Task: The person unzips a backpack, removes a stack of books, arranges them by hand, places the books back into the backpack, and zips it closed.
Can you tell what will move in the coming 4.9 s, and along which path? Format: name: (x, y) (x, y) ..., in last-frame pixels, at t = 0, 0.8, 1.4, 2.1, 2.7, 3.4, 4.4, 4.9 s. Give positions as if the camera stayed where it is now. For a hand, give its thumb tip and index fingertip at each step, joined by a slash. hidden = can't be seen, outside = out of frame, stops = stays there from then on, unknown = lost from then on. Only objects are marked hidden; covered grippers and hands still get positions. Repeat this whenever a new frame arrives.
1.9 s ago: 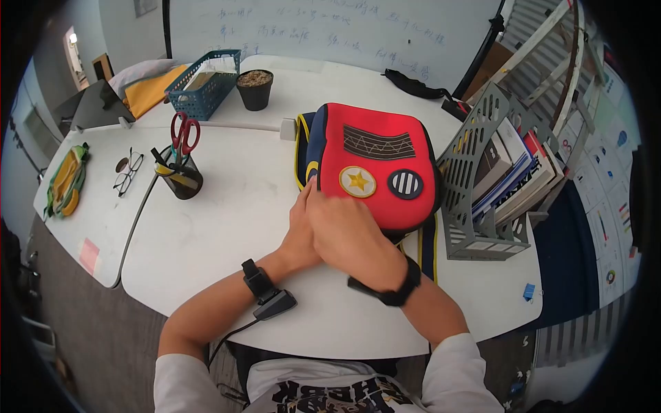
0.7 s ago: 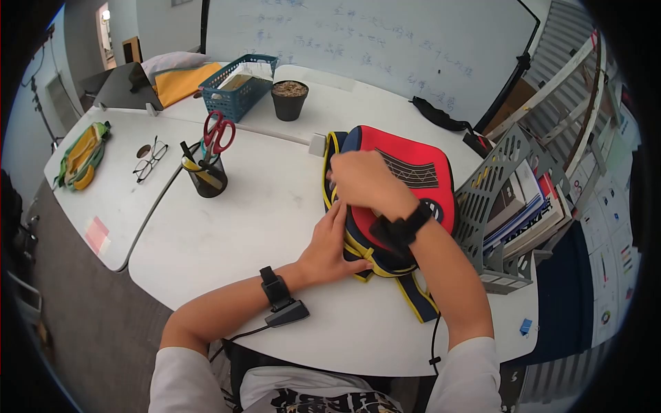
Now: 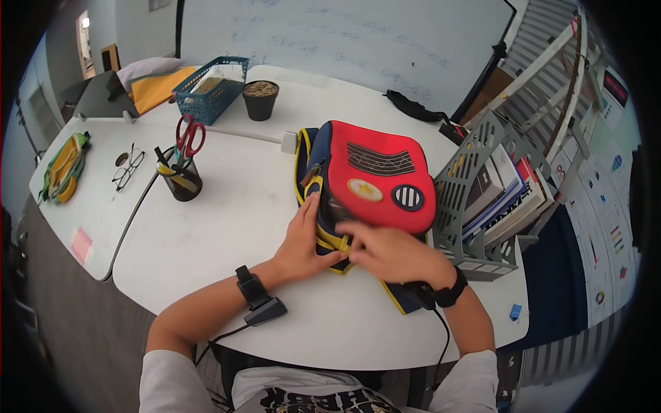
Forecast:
red and navy backpack: (370, 186) (369, 191) (368, 189) (379, 182) (375, 191) (383, 132) stops
stack of yellowed books: hidden hidden hidden (383, 255) (371, 312) (366, 241) (374, 247) (367, 255)
purple book with cartoon faces: hidden hidden hidden (324, 256) (312, 335) hidden hidden hidden
left hand: (342, 257)/(316, 194) (342, 254)/(317, 193) (340, 251)/(319, 193) (335, 245)/(309, 190) (330, 232)/(310, 193) (322, 222)/(314, 201) (339, 256)/(329, 225) (341, 259)/(330, 221)
right hand: (360, 254)/(351, 231) (412, 185)/(398, 181) (413, 186)/(397, 177) (444, 264)/(428, 252) (413, 344)/(399, 321) (402, 270)/(391, 248) (402, 251)/(401, 245) (392, 265)/(392, 247)

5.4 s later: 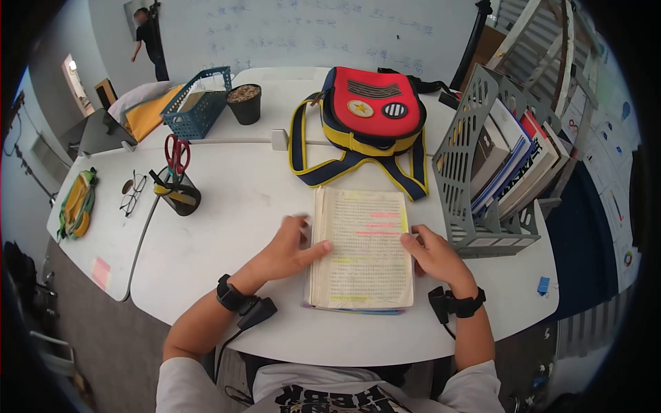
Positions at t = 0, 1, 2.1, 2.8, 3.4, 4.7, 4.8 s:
stack of yellowed books: (362, 249) (373, 248) (383, 238) (384, 229) hidden (369, 164) (370, 162)
lavender spiral notebook: hidden hidden (326, 250) (307, 224) (348, 237) (359, 236) (360, 237)
orange and blue book: hidden hidden hidden hidden (398, 251) (394, 201) (395, 202)
purple book with cartoon faces: hidden (310, 259) (310, 250) (274, 221) (300, 218) (305, 193) (305, 193)
left hand: (331, 246)/(313, 216) (319, 246)/(325, 210) (331, 255)/(313, 210) (297, 217)/(294, 197) (322, 228)/(316, 204) (337, 250)/(328, 198) (336, 251)/(328, 198)
right hand: (401, 236)/(407, 239) (396, 242)/(402, 228) (403, 233)/(400, 217) (406, 229)/(403, 211) (407, 216)/(385, 216) (416, 248)/(447, 203) (422, 243)/(442, 211)

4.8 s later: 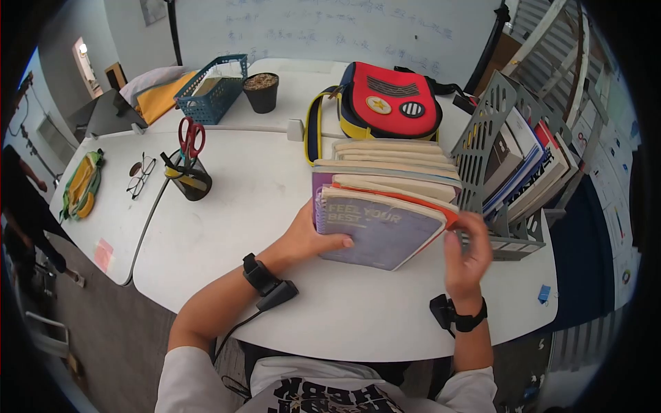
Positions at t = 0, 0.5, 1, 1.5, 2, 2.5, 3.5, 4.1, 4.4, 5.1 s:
stack of yellowed books: (390, 158) (390, 158) (390, 161) (382, 157) (395, 202) (396, 185) (396, 196) (397, 202) (396, 184) (390, 189)
lavender spiral notebook: (376, 231) (375, 242) (375, 233) (363, 223) (369, 252) (380, 243) (502, 197) hidden hidden hidden
orange and blue book: (413, 198) (399, 215) (444, 218) (511, 195) (439, 183) hidden hidden hidden hidden hidden
purple book with cartoon faces: (324, 184) (389, 191) (351, 189) (379, 184) (392, 233) (410, 222) (383, 245) (387, 247) (387, 237) (417, 243)
left hand: (352, 244)/(345, 191) (350, 251)/(349, 197) (350, 246)/(346, 197) (345, 236)/(339, 192) (346, 255)/(346, 211) (355, 249)/(350, 200) (351, 250)/(350, 209) (351, 254)/(344, 197) (354, 245)/(341, 194) (356, 251)/(349, 198)
right hand: (437, 240)/(458, 211) (428, 254)/(427, 222) (455, 231)/(456, 213) (518, 213)/(521, 201) (458, 222)/(460, 202) (481, 270)/(480, 261) (488, 215)/(482, 210) (425, 246)/(426, 220) (447, 235)/(450, 199) (438, 261)/(445, 230)

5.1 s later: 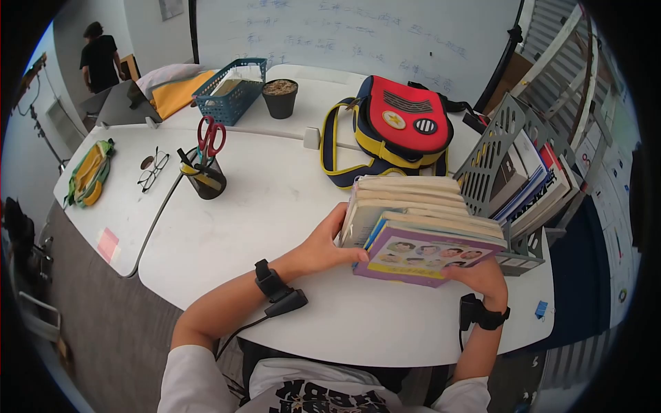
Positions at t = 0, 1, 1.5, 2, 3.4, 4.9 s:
stack of yellowed books: (405, 201) (400, 191) (394, 221) (397, 236) (400, 226) (465, 194)
purple book with cartoon faces: (426, 254) (421, 249) (566, 226) (407, 205) (408, 185) (427, 203)
left hand: (371, 257)/(365, 207) (364, 258)/(368, 209) (361, 251)/(366, 209) (364, 254)/(350, 193) (371, 253)/(356, 204) (388, 138)/(398, 126)
right hand: (445, 271)/(452, 242) (442, 262)/(443, 232) (549, 258)/(559, 236) (443, 235)/(436, 217) (407, 265)/(420, 221) (497, 233)/(479, 209)

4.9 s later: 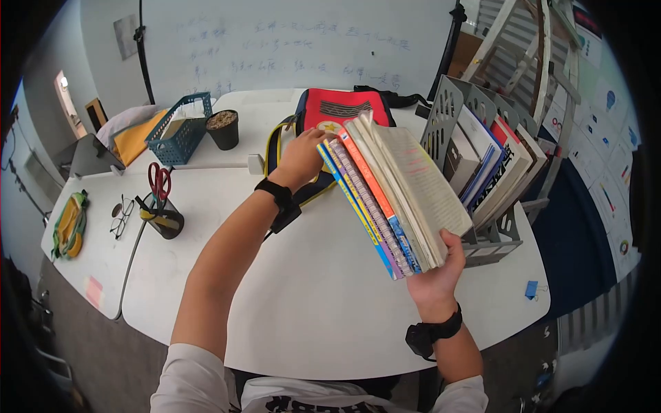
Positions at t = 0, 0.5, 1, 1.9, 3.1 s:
red and navy backpack: (343, 119) (340, 143) (350, 186) (345, 185) (338, 191)
stack of yellowed books: (405, 194) (380, 206) (344, 198) hidden hidden
orange and blue book: (378, 196) (332, 216) hidden hidden hidden
purple book with cartoon faces: (364, 212) (326, 223) hidden hidden hidden
left hand: (324, 150)/(332, 137) (322, 132)/(323, 123) (325, 181)/(334, 163) (287, 179)/(286, 176) (296, 159)/(292, 169)
right hand: (448, 229)/(426, 207) (406, 237)/(403, 216) (370, 196)/(361, 188) (301, 203)/(303, 183) (336, 274)/(344, 271)

